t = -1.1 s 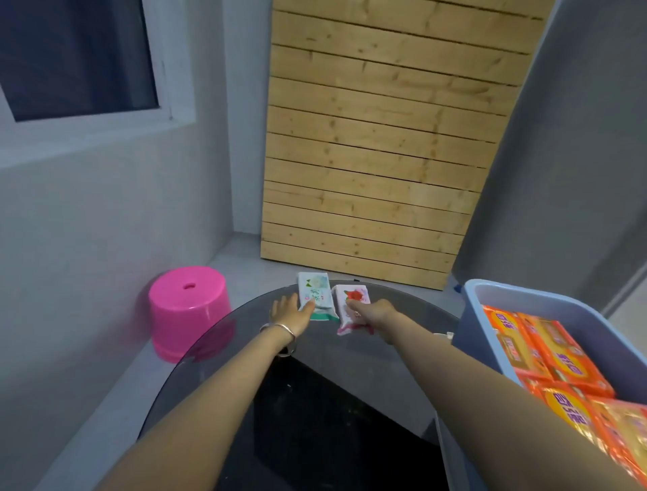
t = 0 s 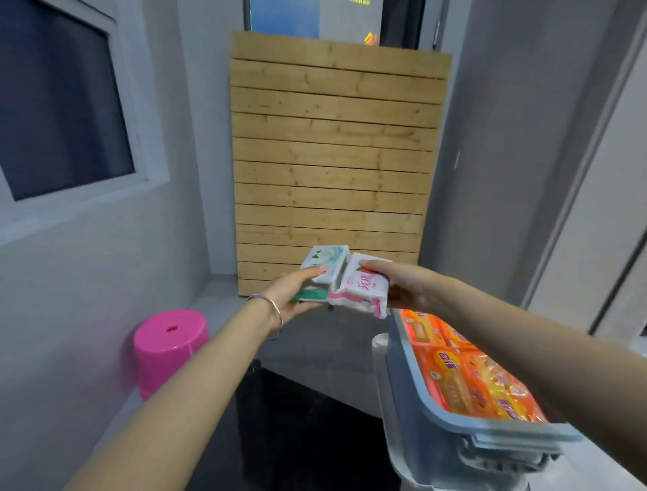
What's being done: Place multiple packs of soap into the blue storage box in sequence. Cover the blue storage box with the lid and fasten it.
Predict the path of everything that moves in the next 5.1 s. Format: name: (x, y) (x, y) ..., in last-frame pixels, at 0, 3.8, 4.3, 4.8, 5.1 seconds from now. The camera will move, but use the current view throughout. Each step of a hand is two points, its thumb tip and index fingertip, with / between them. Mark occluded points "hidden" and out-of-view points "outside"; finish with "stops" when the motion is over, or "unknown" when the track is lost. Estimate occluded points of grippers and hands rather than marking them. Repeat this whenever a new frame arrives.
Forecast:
white and green soap pack: (322, 271) (323, 341) stops
white and pink soap pack: (362, 284) (311, 306) stops
blue storage box: (467, 400) hidden (342, 433) stops
white lid with gray handle: (392, 420) (392, 420) (392, 420) (440, 406) (463, 374)

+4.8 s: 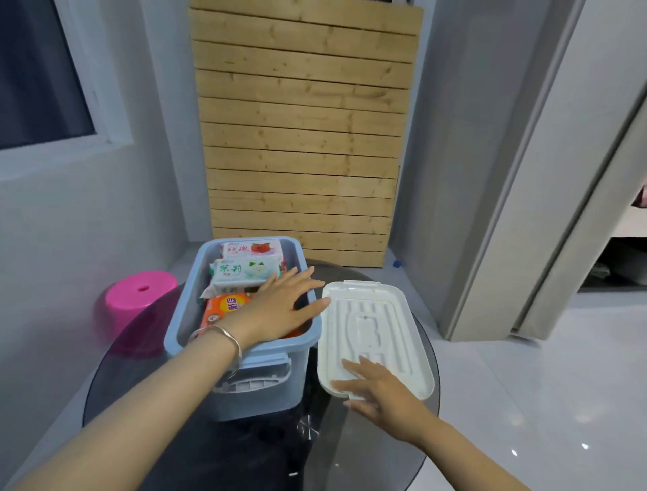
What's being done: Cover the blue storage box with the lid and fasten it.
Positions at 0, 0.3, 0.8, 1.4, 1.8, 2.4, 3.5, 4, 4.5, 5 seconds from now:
blue storage box: (248, 329) (248, 329) (248, 329) (248, 329) (248, 329) (282, 344) (279, 309) (260, 321) (249, 313) (249, 315)
white lid with gray handle: (371, 337) (389, 307) (355, 198) (252, 270) (255, 292) (285, 273) (291, 263) (282, 273) (295, 275) (295, 276)
left hand: (327, 301)/(327, 280) (326, 300)/(326, 279) (320, 222)/(330, 226) (199, 253)/(209, 255) (202, 280)/(214, 284) (245, 281)/(244, 287) (231, 253)/(237, 263) (206, 277)/(214, 278) (203, 280)/(203, 267) (198, 275)/(205, 257)
right hand: (343, 398)/(332, 376) (367, 329)/(359, 308) (446, 196)/(429, 177) (295, 290)/(308, 267) (286, 315)/(310, 287) (327, 296)/(356, 298) (360, 276)/(372, 268) (278, 240)/(294, 220) (203, 242)/(201, 247) (201, 246)/(204, 242)

